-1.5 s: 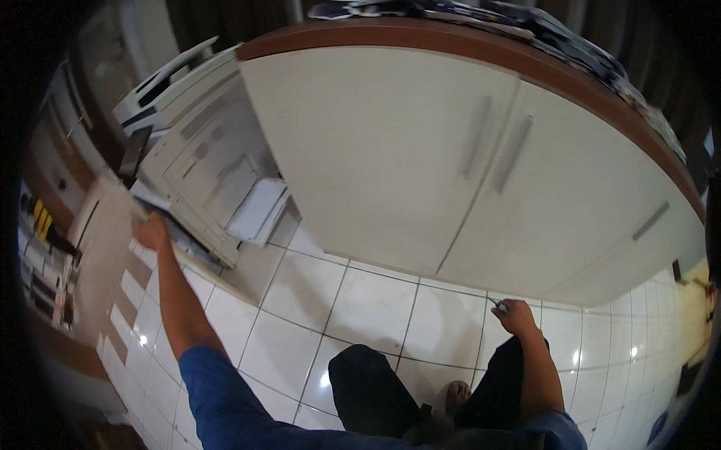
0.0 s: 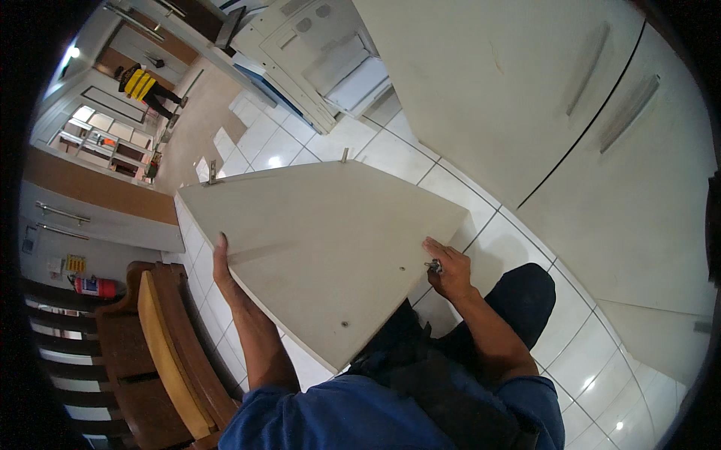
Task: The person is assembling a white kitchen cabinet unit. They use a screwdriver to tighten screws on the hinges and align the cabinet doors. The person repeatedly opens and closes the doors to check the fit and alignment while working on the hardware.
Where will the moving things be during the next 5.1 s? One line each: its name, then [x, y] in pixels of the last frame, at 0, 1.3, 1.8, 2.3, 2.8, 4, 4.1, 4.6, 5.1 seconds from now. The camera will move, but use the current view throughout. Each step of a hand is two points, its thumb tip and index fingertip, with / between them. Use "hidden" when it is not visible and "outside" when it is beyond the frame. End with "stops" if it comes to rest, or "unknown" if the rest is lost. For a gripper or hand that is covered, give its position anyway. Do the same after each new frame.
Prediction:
white door panel with hinges: [321, 247] [385, 240] [387, 237] [410, 235] [416, 231] [426, 211] [422, 212] stops
metal screwdriver: [434, 267] [504, 287] [498, 284] [492, 273] [497, 264] [506, 254] stops
left hand: [221, 234]/[238, 230] [322, 262]/[329, 235] [316, 244]/[325, 222] [311, 221]/[326, 198] [306, 197]/[324, 178] [310, 166]/[333, 154] [308, 166]/[333, 157] [312, 163]/[328, 145] [310, 154]/[328, 141]
right hand: [431, 269]/[426, 245] [488, 277]/[495, 263] [485, 274]/[491, 259] [485, 269]/[495, 252] [489, 261]/[503, 248] [498, 251]/[511, 239] stops

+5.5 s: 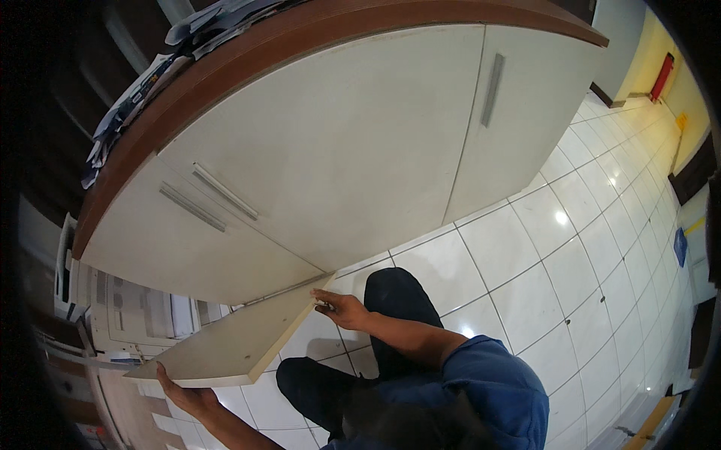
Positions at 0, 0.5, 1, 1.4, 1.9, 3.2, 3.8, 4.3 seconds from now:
white door panel with hinges: [231, 341] [230, 339] [229, 336] [230, 340] [238, 361] [238, 366] [235, 352] [217, 355]
left hand: [155, 365]/[164, 354] [153, 360]/[161, 349] [151, 358]/[160, 346] [156, 358]/[163, 347] [173, 383]/[173, 371] [170, 385]/[178, 382] [167, 375]/[156, 373] [150, 369]/[151, 369]

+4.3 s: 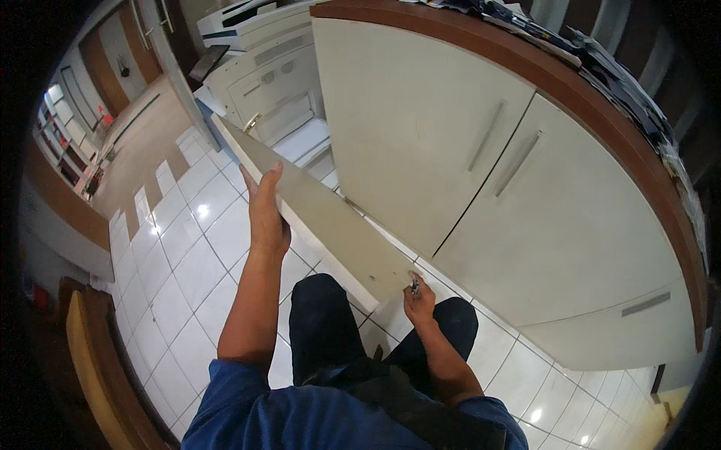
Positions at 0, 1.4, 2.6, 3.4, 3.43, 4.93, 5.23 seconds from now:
white door panel with hinges: [321, 219] [329, 196] [327, 192] [296, 190] [297, 190] [342, 167] [345, 172]
metal screwdriver: [416, 288] [362, 275] [381, 303] [404, 297] [403, 296] [376, 294] [382, 291]
left hand: [275, 166]/[257, 160] [316, 180]/[321, 152] [315, 163]/[326, 127] [287, 144]/[300, 96] [288, 143]/[301, 94] [283, 131]/[287, 96] [282, 128]/[289, 96]
right hand: [406, 285]/[412, 272] [353, 277]/[365, 270] [373, 305]/[378, 300] [393, 295]/[396, 299] [393, 295]/[396, 299] [372, 293]/[372, 295] [376, 291]/[377, 297]

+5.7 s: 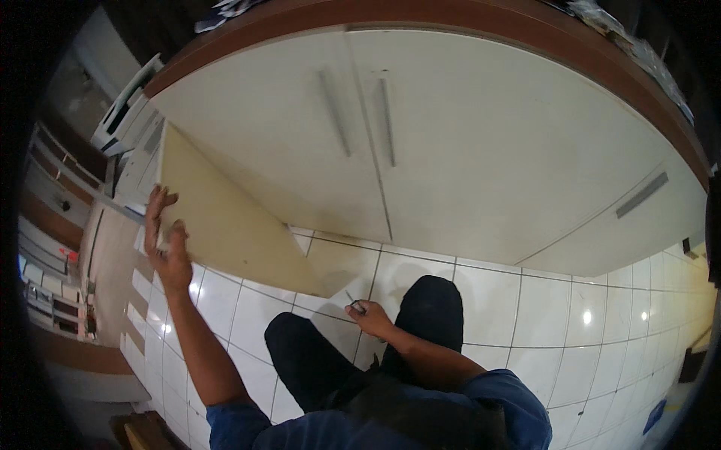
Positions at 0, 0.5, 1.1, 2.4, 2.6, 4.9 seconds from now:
white door panel with hinges: [225, 225] [217, 230] [216, 224] [215, 230] [216, 230] [214, 209]
metal screwdriver: [357, 306] [358, 303] [362, 299] [359, 301] [361, 300] [258, 277]
right hand: [347, 309]/[355, 310] [347, 306]/[358, 307] [351, 302]/[364, 296] [349, 303]/[357, 301] [351, 301]/[358, 301] [262, 283]/[263, 253]

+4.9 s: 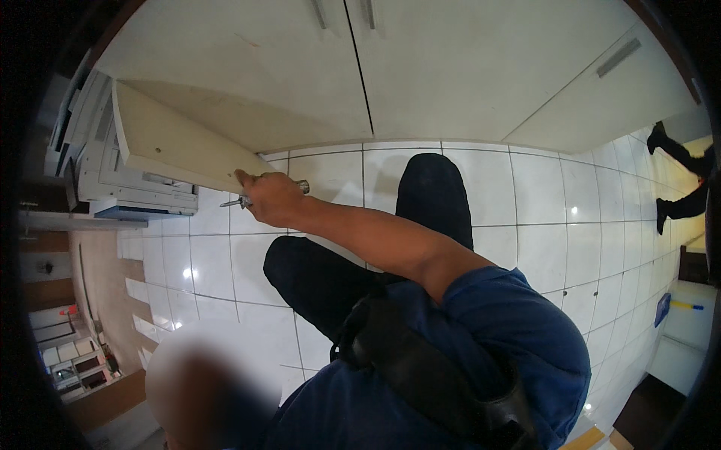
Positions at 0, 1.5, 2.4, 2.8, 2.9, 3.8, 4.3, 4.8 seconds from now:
white door panel with hinges: [180, 144] [180, 131] [174, 187] [171, 230] [171, 242] [133, 258] [119, 250] [134, 227]
metal screwdriver: [244, 200] [267, 202] [276, 250] [295, 261] [295, 259] [227, 242] [240, 177] [355, 93]
right hand: [251, 205]/[244, 172] [267, 209]/[252, 176] [280, 252]/[258, 221] [298, 259]/[268, 236] [297, 257]/[267, 237] [229, 245]/[213, 235] [235, 189]/[228, 174] [335, 102]/[332, 90]

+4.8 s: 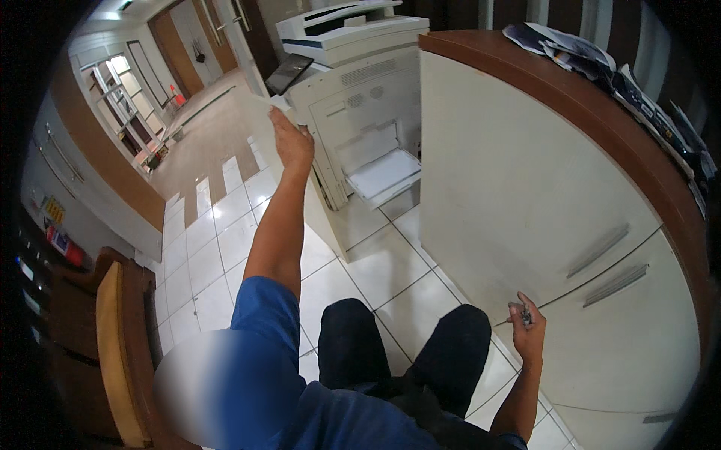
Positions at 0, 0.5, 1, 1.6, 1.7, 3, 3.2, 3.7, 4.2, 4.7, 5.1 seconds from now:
white door panel with hinges: [293, 174] [291, 150] [278, 143] [291, 136] stops
metal screwdriver: [525, 315] [526, 295] [608, 309] [690, 250] [689, 249] [705, 257] [709, 265] [674, 237] [674, 243] [586, 276] [567, 292]
white cabinet door with silver handle: [524, 180] [524, 180] [524, 180] [524, 180] [524, 180] [524, 180] [524, 180] [524, 180] [524, 180] [524, 180] [510, 198]
left hand: [301, 129]/[271, 109] [318, 110]/[288, 90] [329, 101]/[302, 77] [421, 134]/[410, 112] [441, 139]/[433, 125] [430, 220]/[428, 220] [431, 225]/[430, 225] [425, 182]/[410, 168] [542, 106]/[532, 59] [530, 106]/[518, 61] [532, 93]/[516, 57]
right hand: [510, 308]/[516, 294] [513, 287]/[518, 273] [608, 285]/[624, 270] [677, 222]/[696, 207] [675, 223]/[692, 207] unknown

